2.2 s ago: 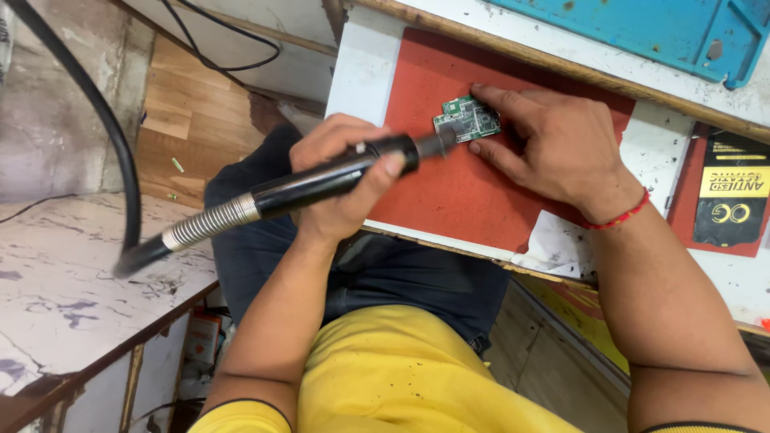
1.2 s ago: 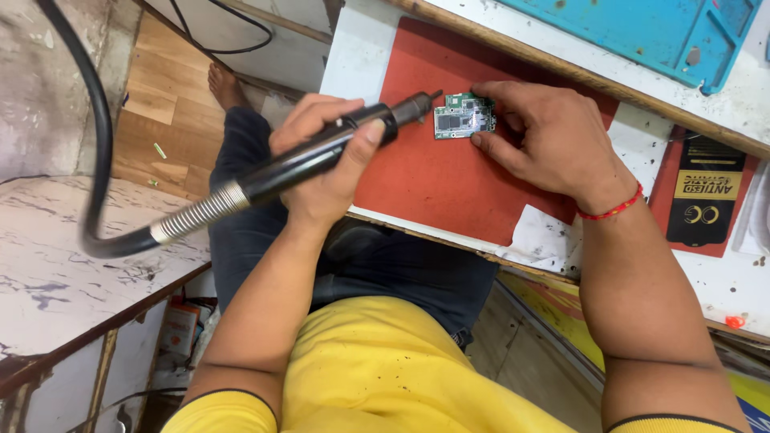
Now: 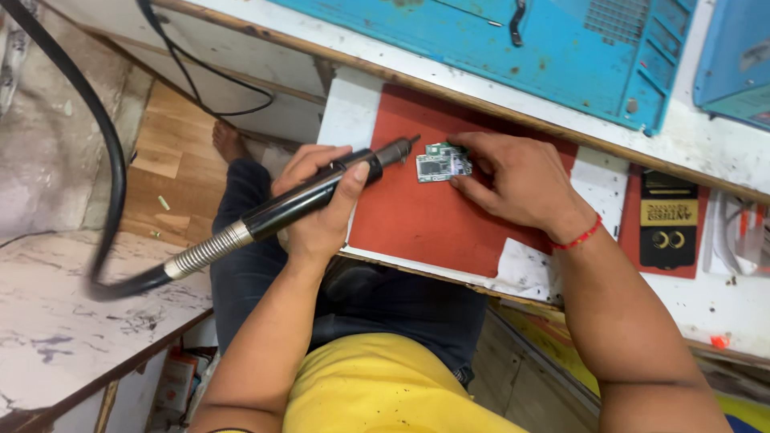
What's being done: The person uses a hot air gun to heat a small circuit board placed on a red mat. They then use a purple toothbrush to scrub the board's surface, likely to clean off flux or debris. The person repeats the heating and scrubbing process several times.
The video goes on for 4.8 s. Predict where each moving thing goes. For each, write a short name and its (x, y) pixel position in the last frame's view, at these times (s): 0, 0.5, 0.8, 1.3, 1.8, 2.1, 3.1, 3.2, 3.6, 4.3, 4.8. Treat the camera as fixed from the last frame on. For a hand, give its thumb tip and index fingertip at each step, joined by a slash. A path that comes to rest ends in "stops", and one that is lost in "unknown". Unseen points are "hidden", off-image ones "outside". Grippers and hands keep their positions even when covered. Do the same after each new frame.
black hot air gun with hose: (308, 197) (320, 196) (327, 195) (326, 196) (326, 196) (323, 209) (329, 216) (339, 222) (342, 219) (334, 218) (336, 213)
small green circuit board: (443, 164) (450, 160) (453, 158) (454, 157) stops
left hand: (366, 169)/(350, 154) (390, 181)/(370, 158) (391, 177)/(371, 152) (397, 182)/(381, 160) (393, 189)/(377, 163) (384, 188)/(367, 165) (398, 201)/(379, 176) (398, 206)/(375, 175) (405, 210)/(382, 177) (399, 202)/(380, 182) (400, 200)/(379, 177)
right hand: (456, 181)/(452, 140) (464, 177)/(458, 134) (469, 179)/(464, 135) (467, 175)/(462, 134) (465, 177)/(461, 135) (462, 173)/(460, 129) stops

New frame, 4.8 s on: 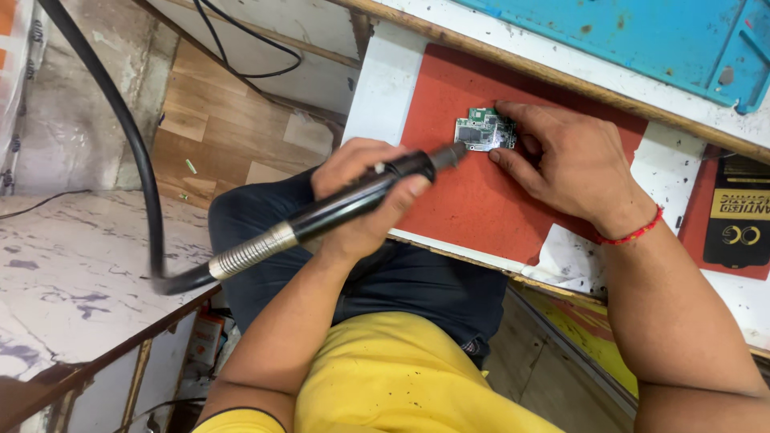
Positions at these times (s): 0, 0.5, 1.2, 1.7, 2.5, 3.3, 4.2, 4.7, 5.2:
black hot air gun with hose: (356, 198) (346, 196) (356, 189) (373, 198) (382, 198) hidden outside stops
small green circuit board: (485, 131) (484, 129) (484, 127) (480, 126) (472, 114) (472, 114) (479, 115) (480, 116) (486, 125)
purple toothbrush: hidden hidden hidden hidden hidden outside hidden hidden (561, 154)
left hand: (427, 187)/(404, 160) (417, 184)/(395, 159) (428, 176)/(403, 142) (443, 197)/(414, 154) (449, 191)/(420, 150) unknown
right hand: (496, 155)/(500, 104) (496, 152)/(498, 102) (502, 150)/(497, 100) (501, 151)/(495, 99) (458, 187)/(458, 132) (486, 143)/(523, 76) (505, 104)/(514, 83) (498, 106)/(504, 87) (542, 177)/(563, 134)

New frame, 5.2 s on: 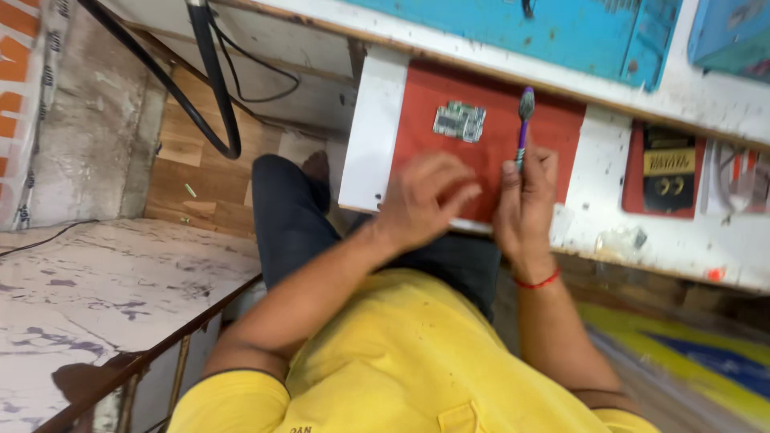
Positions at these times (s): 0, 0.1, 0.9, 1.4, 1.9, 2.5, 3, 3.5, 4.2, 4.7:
small green circuit board: (460, 121) (460, 121) (455, 141) (456, 144) (453, 141) (452, 145) stops
purple toothbrush: (522, 142) (527, 152) (469, 176) (469, 176) (467, 170) (453, 168) (485, 160) (457, 180) (456, 188) (472, 175)
left hand: (474, 180)/(470, 160) (458, 164)/(457, 127) (452, 167)/(448, 125) (446, 168)/(442, 133) (436, 175)/(435, 145) (433, 181)/(434, 157) (430, 190)/(430, 165) stops
right hand: (509, 161)/(521, 126) (520, 174)/(535, 130) (488, 203)/(476, 158) (481, 215)/(472, 164) (472, 190)/(455, 152) (463, 195)/(449, 155) (483, 197)/(462, 156) (480, 195)/(455, 154) (477, 208)/(457, 166) (479, 202)/(458, 158)

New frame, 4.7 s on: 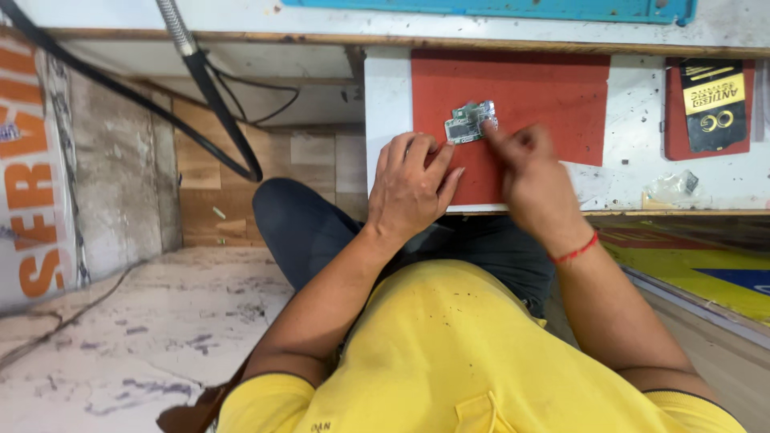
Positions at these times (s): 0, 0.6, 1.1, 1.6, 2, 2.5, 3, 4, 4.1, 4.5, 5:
small green circuit board: (470, 123) (471, 125) (467, 137) (468, 138) (463, 139) (459, 142) (461, 138) stops
purple toothbrush: (498, 144) (489, 157) (496, 161) (492, 157) (482, 169) (484, 163) (484, 173) (503, 151) (491, 171) (507, 150) (481, 160)
left hand: (458, 173)/(450, 146) (467, 147)/(460, 106) (458, 166)/(445, 132) (451, 182)/(447, 162) (449, 180)/(442, 159) (450, 165)/(439, 129) (451, 162)/(439, 127) (450, 183)/(452, 161) stops
right hand: (510, 170)/(480, 130) (513, 176)/(484, 136) (507, 183)/(479, 145) (501, 188)/(473, 150) (493, 192)/(469, 148) (492, 190)/(467, 143) (494, 190)/(470, 145) (507, 184)/(481, 144) (504, 182)/(482, 143) (506, 184)/(480, 145) (505, 172)/(473, 137)

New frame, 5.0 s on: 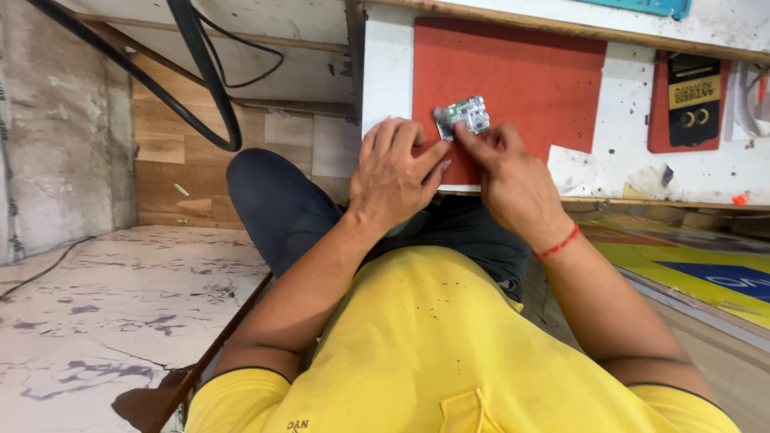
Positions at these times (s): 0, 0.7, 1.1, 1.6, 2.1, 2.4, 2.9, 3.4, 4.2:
purple toothbrush: (474, 143) (474, 156) (476, 158) (466, 158) (486, 154) (501, 145) (518, 137) (508, 122) (495, 146)
left hand: (444, 164)/(445, 145) (444, 164)/(445, 144) (442, 160)/(445, 145) (443, 151)/(438, 93) (445, 157)/(448, 108) (452, 156)/(456, 96) (458, 136)/(450, 106) (463, 139)/(454, 98) (459, 147)/(447, 113)
right hand: (496, 156)/(467, 119) (495, 168)/(465, 131) (493, 168)/(470, 128) (478, 174)/(455, 132) (489, 182)/(471, 141) (493, 178)/(477, 136) (509, 166)/(489, 123) (511, 152)/(486, 112) (494, 173)/(479, 132)

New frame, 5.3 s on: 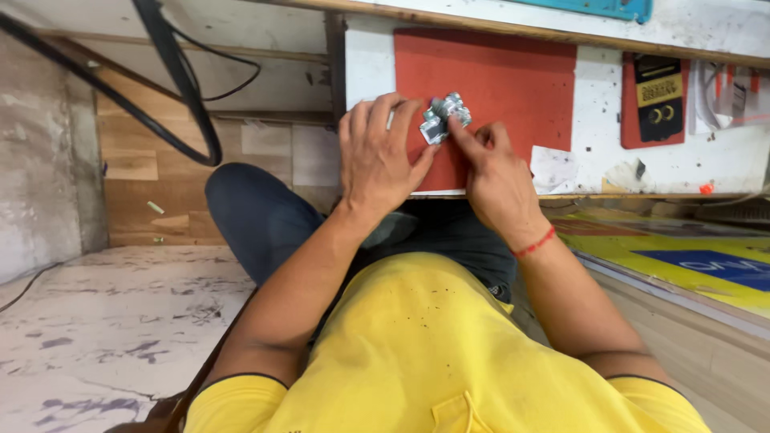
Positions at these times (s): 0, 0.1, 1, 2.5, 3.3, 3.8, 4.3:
purple toothbrush: (464, 138) (456, 140) (466, 152) (483, 126) (448, 156) (470, 141) (468, 166)
left hand: (430, 150)/(416, 103) (430, 150)/(417, 100) (432, 149)/(423, 117) (437, 155)/(422, 109) (425, 151)/(416, 111) (426, 152)/(417, 110) (437, 126)/(450, 98)
right hand: (477, 161)/(448, 119) (473, 161)/(442, 120) (489, 159)/(459, 117) (483, 160)/(457, 118) (474, 164)/(445, 125) (479, 158)/(451, 119) (482, 182)/(460, 143)

